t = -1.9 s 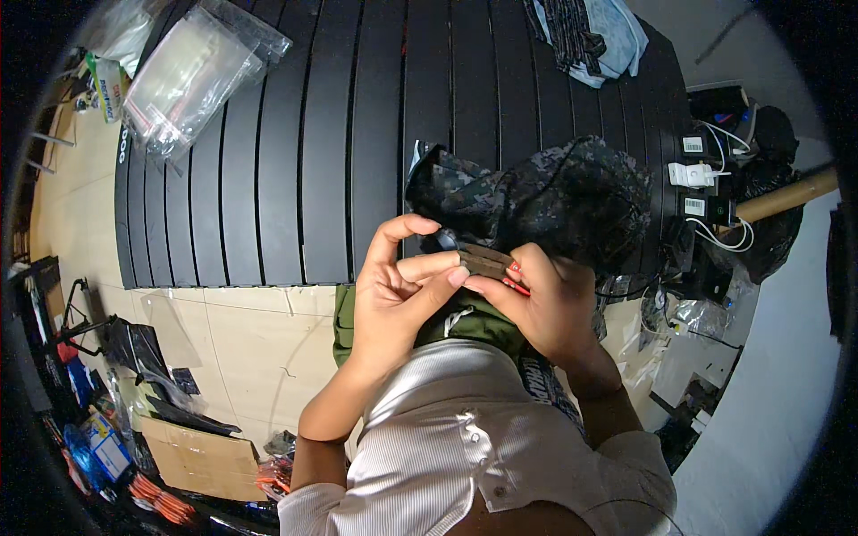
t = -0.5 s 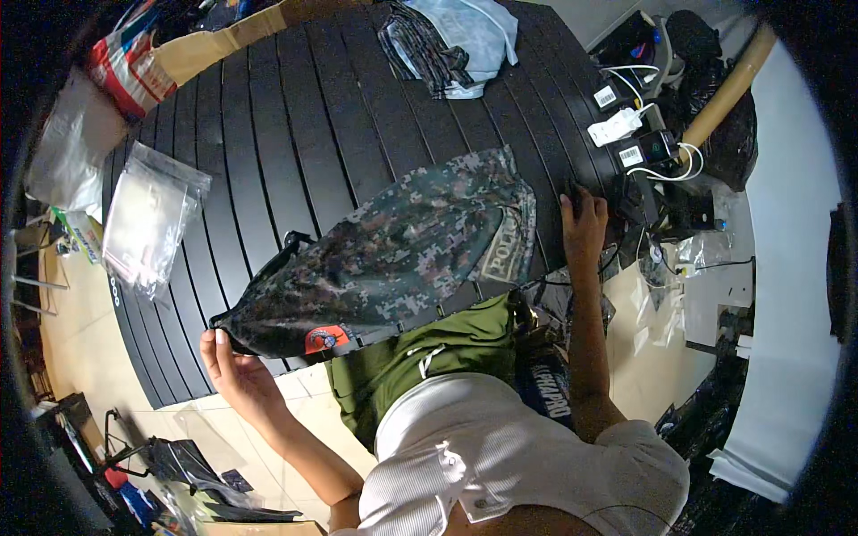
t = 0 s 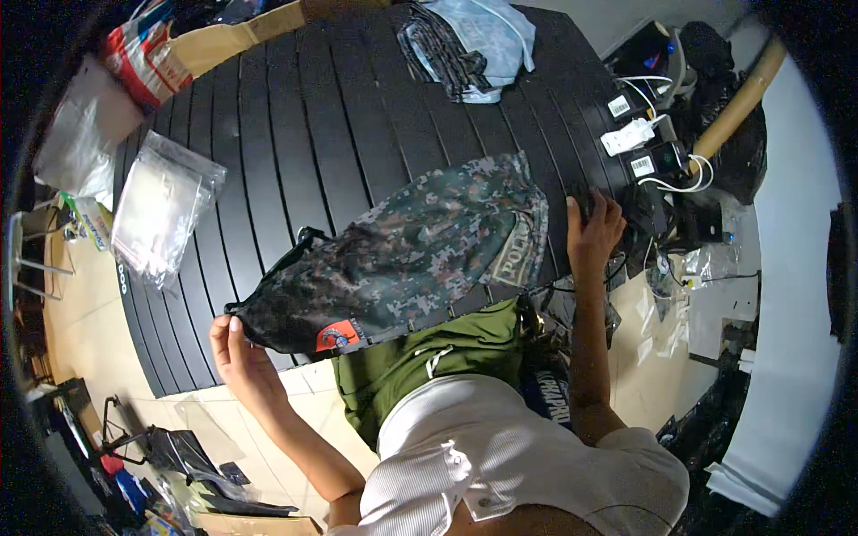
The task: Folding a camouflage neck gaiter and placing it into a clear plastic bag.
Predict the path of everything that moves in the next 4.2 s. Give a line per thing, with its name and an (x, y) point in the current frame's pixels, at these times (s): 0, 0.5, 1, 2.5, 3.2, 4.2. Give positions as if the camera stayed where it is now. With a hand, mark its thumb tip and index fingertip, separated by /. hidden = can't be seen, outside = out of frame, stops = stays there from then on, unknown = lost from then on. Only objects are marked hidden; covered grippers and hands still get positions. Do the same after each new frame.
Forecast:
camouflage neck gaiter: (409, 257) (367, 257) (384, 259) (353, 226) (318, 192) (365, 246)
left hand: (233, 325)/(225, 316) (155, 415)/(135, 399) (179, 269)/(180, 260) (129, 306)/(133, 302) (103, 282)/(107, 276) (183, 231)/(176, 214)
right hand: (570, 201)/(590, 195) (640, 140)/(623, 120) (565, 150)/(559, 140) (604, 147)/(605, 140) (636, 127)/(626, 105) (544, 117)/(540, 119)

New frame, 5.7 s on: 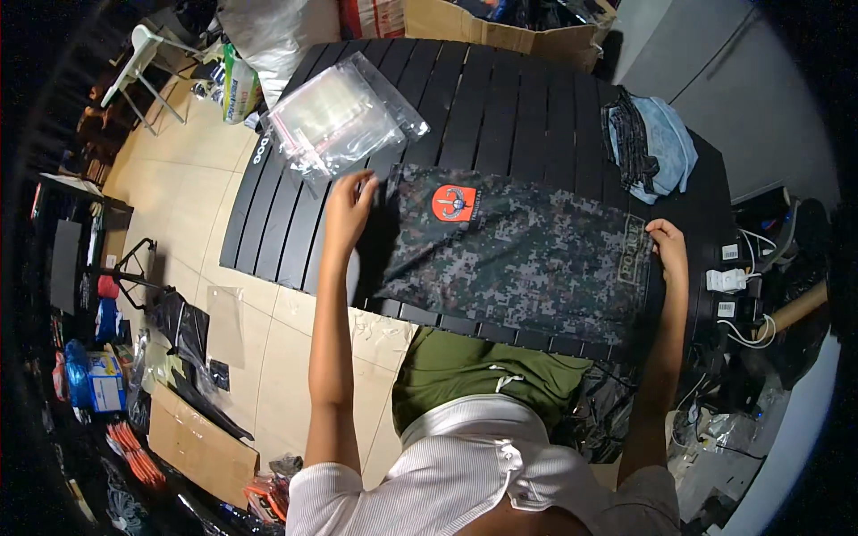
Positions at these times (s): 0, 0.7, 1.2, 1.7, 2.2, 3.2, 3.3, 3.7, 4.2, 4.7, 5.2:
camouflage neck gaiter: (516, 257) (533, 218) (542, 210) (525, 252) (520, 238) (520, 236) (522, 236) (524, 235) (526, 236) (513, 230) (496, 226)
left hand: (372, 184)/(368, 178) (355, 134)/(360, 124) (328, 211)/(327, 199) (338, 244)/(334, 226) (372, 185)/(370, 166) (426, 212)/(427, 183) (417, 209)/(415, 179) (381, 181)/(378, 169) (388, 181)/(385, 174) (544, 256)/(548, 238) (579, 238)/(581, 249)
right hand: (652, 230)/(647, 230) (701, 215)/(696, 202) (704, 283)/(706, 262) (670, 289)/(674, 277) (651, 234)/(655, 227) (616, 247)/(624, 217) (622, 247)/(633, 218) (655, 235)/(661, 223) (659, 232)/(662, 234) (637, 246)/(649, 259) (577, 287)/(580, 270)

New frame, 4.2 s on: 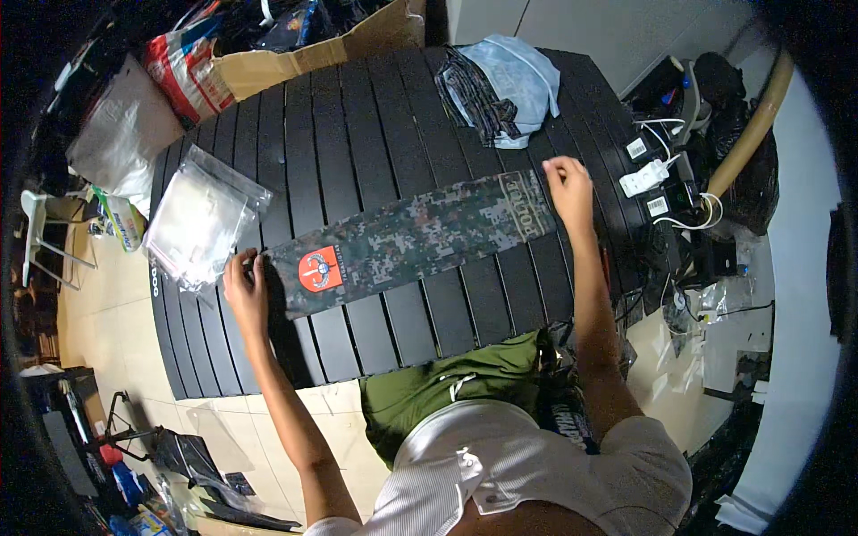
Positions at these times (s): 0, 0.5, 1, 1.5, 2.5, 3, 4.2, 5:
camouflage neck gaiter: (413, 239) (406, 232) (381, 244) (444, 227) (400, 273) (391, 275) (394, 276) (385, 278)
left hand: (259, 260)/(254, 255) (423, 263)/(420, 243) (448, 228)/(457, 237) (297, 296)/(334, 275) (249, 334)/(232, 310) (272, 326)/(262, 331) (266, 353)/(254, 343) (302, 314)/(264, 298)
right hand: (545, 167)/(550, 167) (527, 192)/(548, 198) (471, 276)/(466, 258) (490, 252)/(439, 232) (568, 220)/(559, 206) (531, 203)/(543, 206) (541, 210)/(549, 216) (482, 217)/(480, 184)

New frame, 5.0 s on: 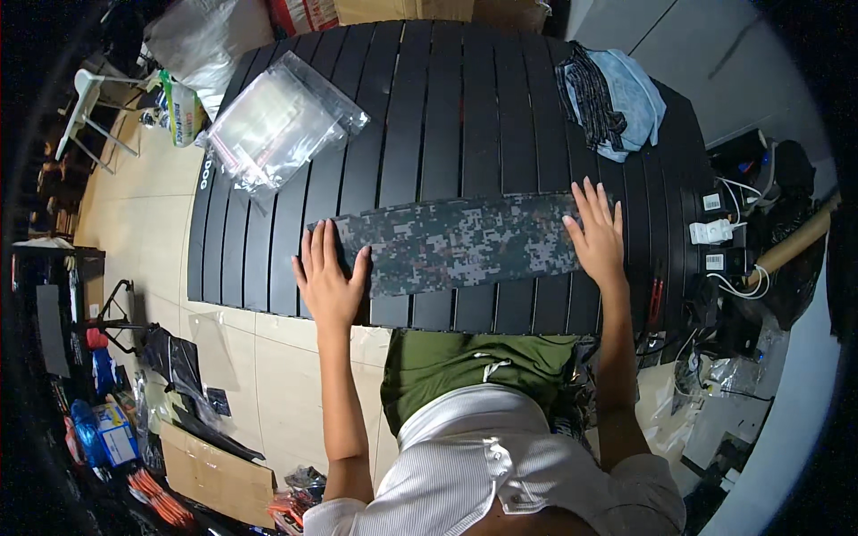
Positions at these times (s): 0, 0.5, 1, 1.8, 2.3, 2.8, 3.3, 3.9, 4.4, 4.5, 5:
camouflage neck gaiter: (463, 243) (476, 235) (480, 236) (410, 235) (408, 234) (398, 237) (440, 276) (430, 255) (433, 263) (435, 269) (447, 246)
left hand: (363, 251)/(328, 222) (366, 242)/(327, 201) (460, 259)/(443, 214) (356, 230)/(368, 225) (330, 239)/(327, 219) (494, 321)/(485, 278) (434, 364)/(446, 350) (389, 232)/(384, 227) (397, 248)/(395, 223) (400, 250)/(400, 227) (432, 301)/(437, 280)
right hand: (570, 217)/(578, 185) (609, 216)/(633, 197) (614, 222)/(627, 233) (581, 276)/(583, 255) (572, 263)/(569, 245) (511, 245)/(489, 232) (501, 347)/(502, 339) (456, 201)/(454, 184) (461, 239)/(441, 206) (466, 240)/(453, 212) (502, 294)/(499, 265)

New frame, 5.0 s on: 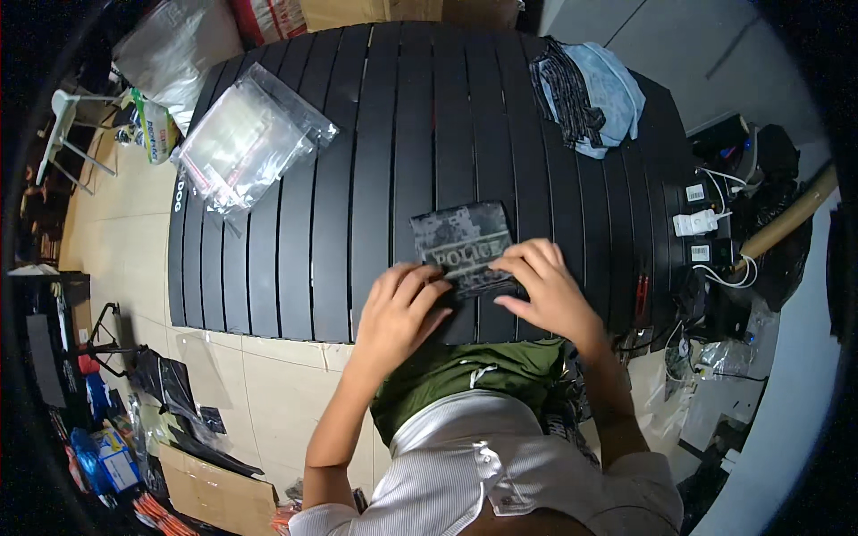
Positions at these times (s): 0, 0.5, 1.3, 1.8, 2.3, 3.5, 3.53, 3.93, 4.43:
camouflage neck gaiter: (464, 248) (466, 253) (469, 252) (534, 231) stops
clear plastic bag: hidden hidden hidden hidden hidden (426, 285) (424, 290) (448, 274) (491, 250)
clear plastic bag: hidden hidden hidden hidden hidden (409, 277) (408, 279) (325, 289) (300, 266)
left hand: (437, 307)/(443, 285) (437, 311)/(439, 297) (437, 305)/(429, 302) (360, 251)/(359, 239) (272, 179)/(246, 165) (420, 306)/(400, 308) (423, 306)/(403, 307) (311, 293)/(309, 297) (257, 279)/(212, 274)
right hand: (508, 294)/(504, 266) (506, 296)/(504, 281) (508, 303)/(504, 295) (496, 307)/(497, 286) (489, 305)/(481, 282) (456, 354)/(480, 309) (447, 349)/(472, 292) (515, 265)/(501, 246) (558, 235)/(509, 225)

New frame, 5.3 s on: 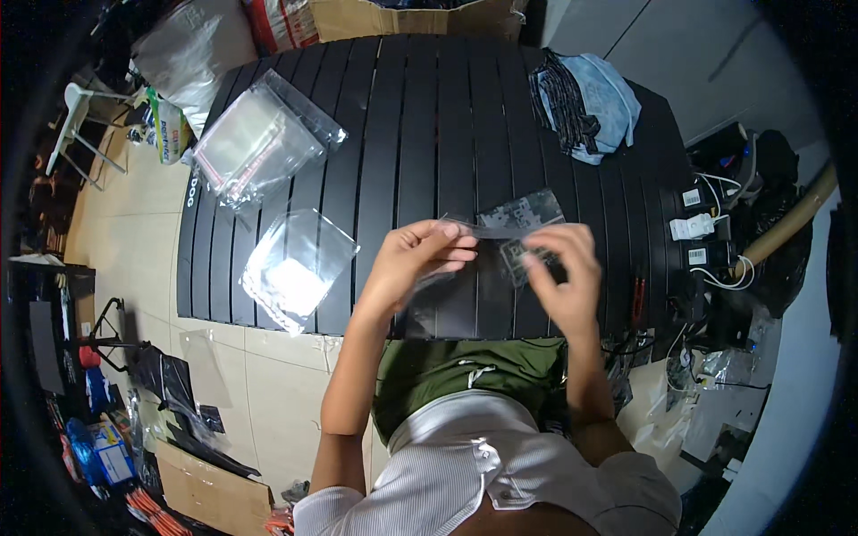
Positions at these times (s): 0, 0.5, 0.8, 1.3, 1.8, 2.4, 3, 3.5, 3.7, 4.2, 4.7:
camouflage neck gaiter: (524, 230) (524, 230) (524, 230) (524, 230) (524, 230) (534, 233) (529, 223) (523, 260) (525, 251) (533, 234) (541, 250)
clear plastic bag: (469, 268) (454, 280) (479, 269) (446, 237) (450, 201) (466, 170) (451, 156) (469, 171) (475, 182) (470, 195) (479, 214)
left hand: (453, 230)/(463, 232) (440, 237)/(457, 239) (470, 274)/(475, 254) (469, 332)/(486, 318) (429, 263)/(442, 236) (463, 217)/(480, 196) (448, 198)/(457, 179) (454, 221)/(475, 192) (460, 237)/(486, 205) (473, 268)/(506, 234) (478, 292)/(512, 256)
right hand: (524, 262)/(529, 236) (468, 288)/(475, 263) (473, 300)/(473, 276) (442, 317)/(421, 270) (461, 313)/(453, 276) (562, 257)/(552, 253) (552, 223)/(544, 215) (563, 263)/(531, 247) (559, 253)/(528, 240) (567, 240)/(541, 220) (567, 252)/(539, 240)

